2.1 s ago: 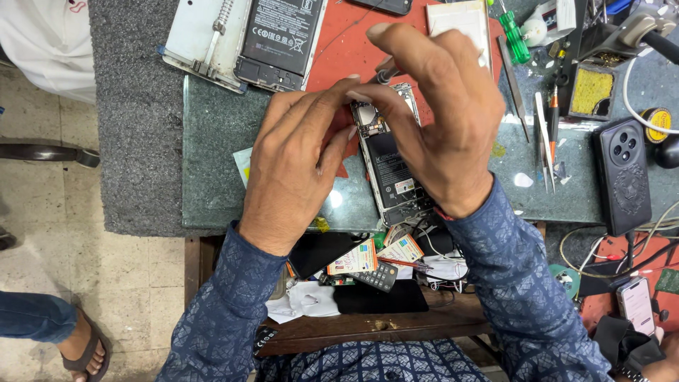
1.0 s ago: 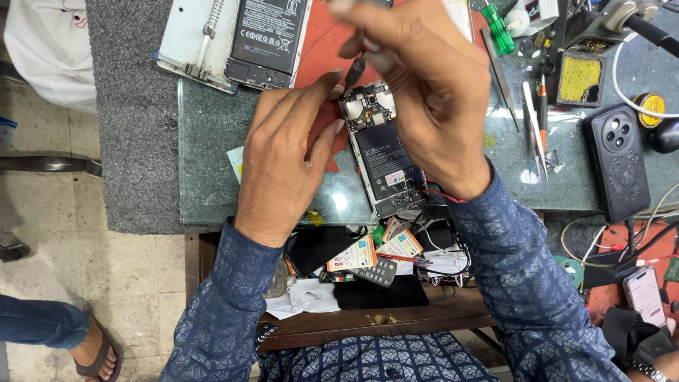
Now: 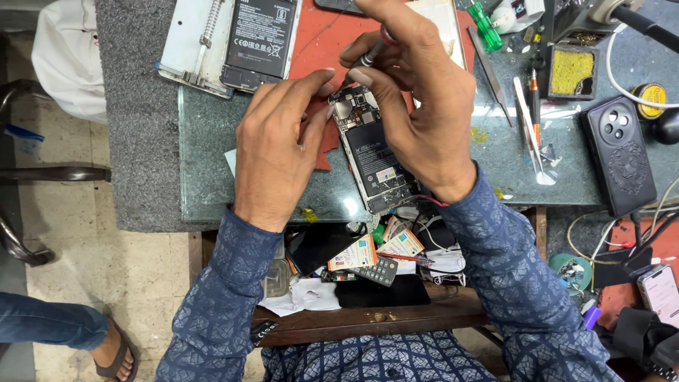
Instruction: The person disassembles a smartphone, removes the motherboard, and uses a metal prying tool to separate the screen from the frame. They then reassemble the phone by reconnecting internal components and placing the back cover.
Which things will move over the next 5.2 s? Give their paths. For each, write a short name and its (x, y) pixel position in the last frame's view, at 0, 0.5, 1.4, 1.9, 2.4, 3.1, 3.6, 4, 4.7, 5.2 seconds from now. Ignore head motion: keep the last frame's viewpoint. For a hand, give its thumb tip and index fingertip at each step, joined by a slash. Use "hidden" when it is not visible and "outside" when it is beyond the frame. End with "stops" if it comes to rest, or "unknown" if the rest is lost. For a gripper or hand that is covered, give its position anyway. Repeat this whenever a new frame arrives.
precision screwdriver with red cap: (368, 57) (364, 58) (554, 103) (477, 123) (421, 146) (415, 149) (415, 148) (415, 148) (416, 147) (425, 148)
small black phone bracket strip: (349, 90) (349, 90) (349, 90) (349, 90) (349, 90) (365, 87) (366, 85) (373, 85) hidden hidden
left hand: (326, 109)/(326, 73) (327, 113)/(322, 71) (430, 57)/(447, 32) (342, 89)/(341, 74) (354, 98)/(361, 75) (352, 105)/(357, 79) (350, 97)/(351, 79) (378, 88)/(374, 64) (372, 81)/(372, 61) (427, 40)/(418, 23)
right hand: (366, 69)/(374, 14) (357, 65)/(368, 17) (542, 98)/(619, 76) (479, 119)/(507, 79) (406, 163)/(399, 142) (400, 167)/(396, 144) (400, 168)/(396, 145) (401, 169)/(397, 146) (402, 168)/(399, 146) (408, 168)/(404, 143)

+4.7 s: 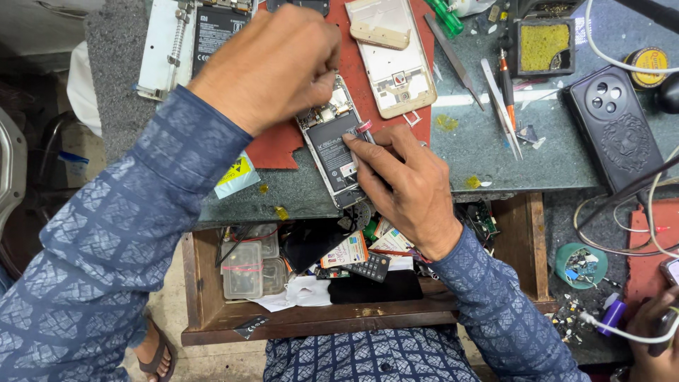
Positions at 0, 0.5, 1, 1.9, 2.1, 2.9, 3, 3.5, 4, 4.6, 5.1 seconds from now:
precision screwdriver with red cap: (369, 138) (377, 137) (415, 122) (282, 57) (279, 58) (271, 66) (259, 66) (259, 74) (261, 67) (415, 41) (495, 82)
left hand: (325, 77)/(319, 58) (371, 31)/(362, 16) unknown
right hand: (360, 160)/(350, 138) (364, 159)/(354, 135) (406, 134)/(420, 74) (286, 79)/(261, 20) (281, 80)/(257, 20) (275, 68)/(234, 40) (283, 67)/(226, 36) (268, 77)/(215, 45) (295, 77)/(232, 23) (402, 43)/outside (491, 81)/(560, 50)

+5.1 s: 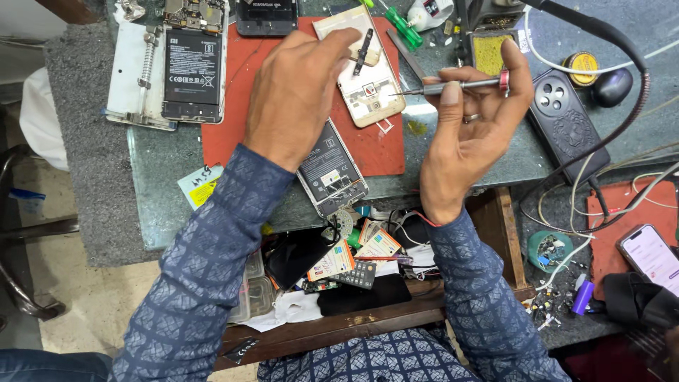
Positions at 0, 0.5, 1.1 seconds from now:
precision screwdriver with red cap: (456, 86) (379, 98) (353, 92)
left hand: (344, 62)/(352, 33) (252, 127)/(248, 95) (258, 130)/(254, 100)
right hand: (452, 86)/(508, 55) (367, 102)/(409, 56) (346, 99)/(372, 47)

